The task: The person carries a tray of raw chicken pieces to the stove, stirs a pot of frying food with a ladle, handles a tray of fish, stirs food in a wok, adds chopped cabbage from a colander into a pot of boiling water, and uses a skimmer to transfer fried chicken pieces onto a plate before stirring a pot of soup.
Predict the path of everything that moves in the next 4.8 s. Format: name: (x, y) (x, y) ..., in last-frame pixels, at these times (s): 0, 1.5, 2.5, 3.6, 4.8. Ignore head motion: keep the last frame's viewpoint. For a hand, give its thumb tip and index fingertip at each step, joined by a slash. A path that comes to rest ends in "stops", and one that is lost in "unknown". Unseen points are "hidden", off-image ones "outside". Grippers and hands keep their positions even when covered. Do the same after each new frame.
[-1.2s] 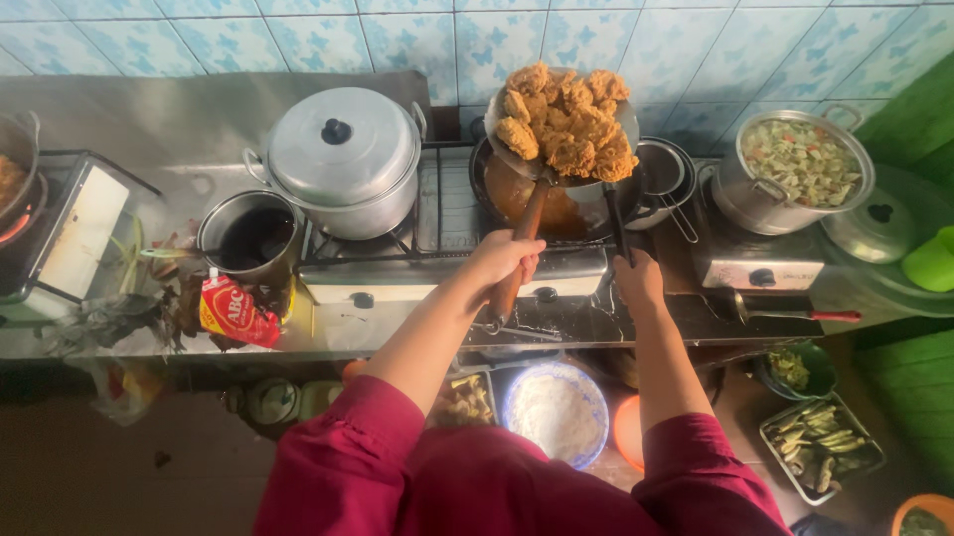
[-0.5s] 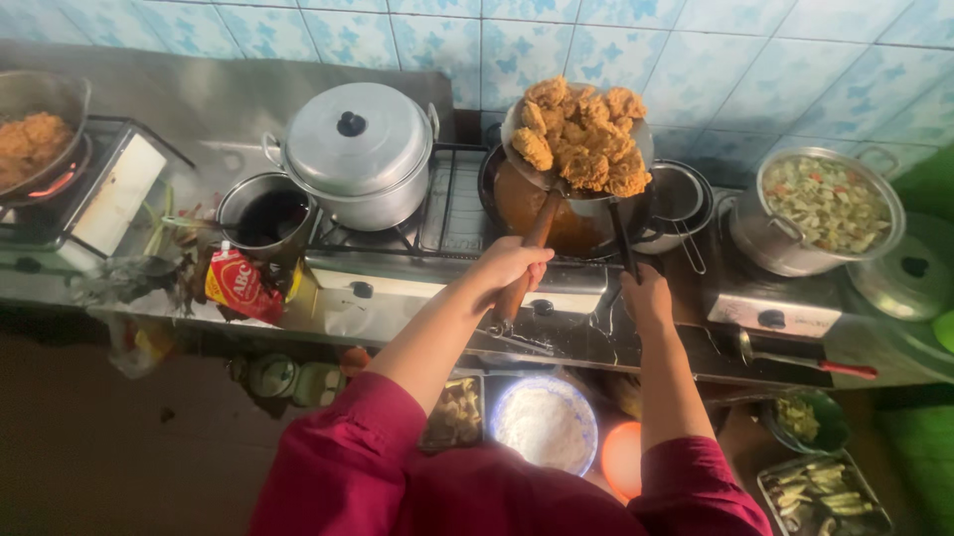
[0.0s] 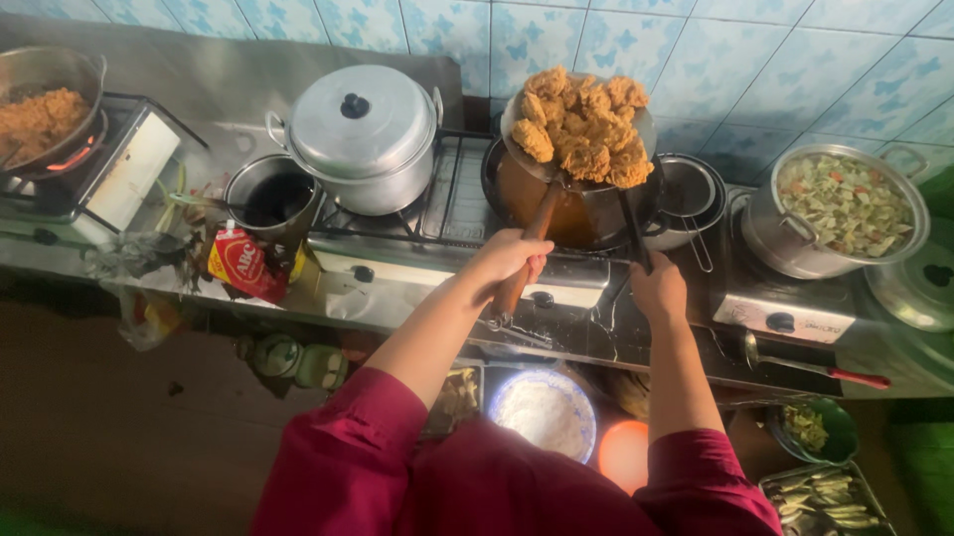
wooden-handled skimmer with fried chicken: (575, 143) (562, 139) (550, 154) (399, 49) (250, 185)
black-handled spatula: (632, 222) (629, 217) (626, 249) (441, 116) (288, 223)
left hand: (550, 244)/(538, 251) (538, 239)/(527, 250) (523, 253)/(505, 268) (386, 165)/(378, 186) (276, 272)/(275, 275)
right hand: (633, 264)/(644, 252) (631, 258)/(641, 247) (615, 288)/(619, 291) (456, 152)/(456, 160) (296, 237)/(300, 244)

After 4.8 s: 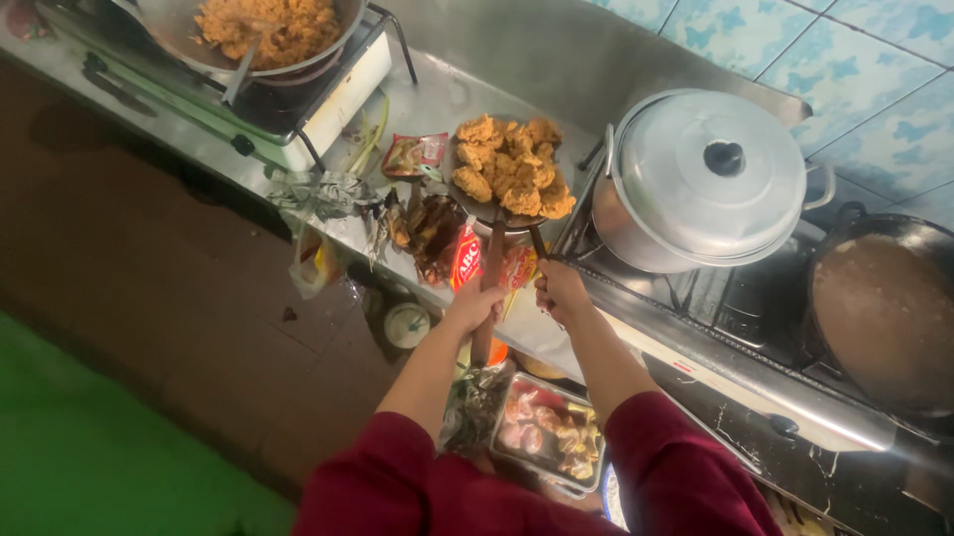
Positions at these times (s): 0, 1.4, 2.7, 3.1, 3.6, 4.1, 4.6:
wooden-handled skimmer with fried chicken: (507, 179) (531, 190) stops
left hand: (505, 290)/(500, 290) (525, 324)/(495, 288) (716, 502)/(712, 465) (816, 505)/(809, 474) outside outside (943, 444)/(945, 422)
right hand: (539, 257)/(542, 268) (577, 325)/(575, 312) outside/(828, 534) (917, 518)/(915, 506) outside outside outside

